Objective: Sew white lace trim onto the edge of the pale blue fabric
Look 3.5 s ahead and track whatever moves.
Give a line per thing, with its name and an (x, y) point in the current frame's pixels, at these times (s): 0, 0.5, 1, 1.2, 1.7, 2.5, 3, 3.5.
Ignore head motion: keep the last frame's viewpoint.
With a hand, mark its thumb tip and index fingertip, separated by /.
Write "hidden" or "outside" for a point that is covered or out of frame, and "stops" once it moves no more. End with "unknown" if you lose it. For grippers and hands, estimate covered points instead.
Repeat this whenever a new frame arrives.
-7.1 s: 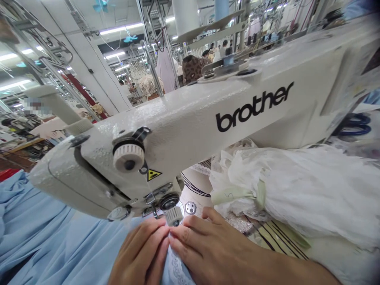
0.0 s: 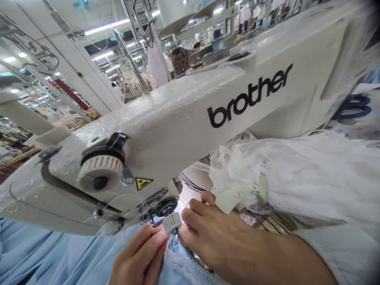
pale blue fabric: (80, 258) (79, 259) (73, 261) (71, 262) (70, 257) (71, 256) (72, 256) (69, 257)
white lace trim: (183, 266) (186, 266) (180, 260) (182, 262) (180, 258) stops
right hand: (195, 236)/(192, 238) (192, 235)/(192, 236) (197, 266)/(199, 275) (194, 247)/(190, 251) (193, 242)/(191, 242) (195, 236)/(192, 238) (193, 241)/(185, 235) (193, 244)/(187, 240)

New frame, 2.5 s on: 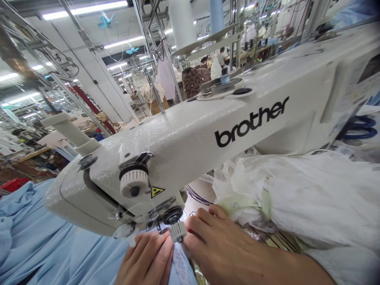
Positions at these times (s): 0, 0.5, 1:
left hand: (165, 252)/(172, 237) (163, 253)/(170, 236) (160, 258)/(172, 239)
right hand: (197, 248)/(194, 250) (195, 253)/(187, 246) (195, 256)/(189, 251)

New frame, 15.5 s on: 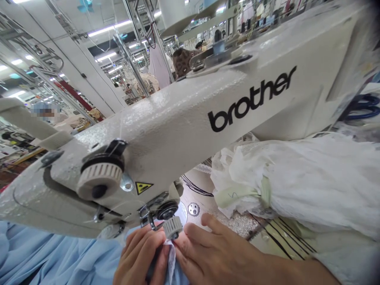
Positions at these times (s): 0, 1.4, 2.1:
pale blue fabric: (80, 260) (58, 261) (68, 262)
left hand: (165, 248)/(166, 237) (164, 246)/(170, 240) (172, 274)/(170, 253)
right hand: (181, 263)/(179, 253) (183, 253)/(177, 250) (182, 257)/(179, 253)

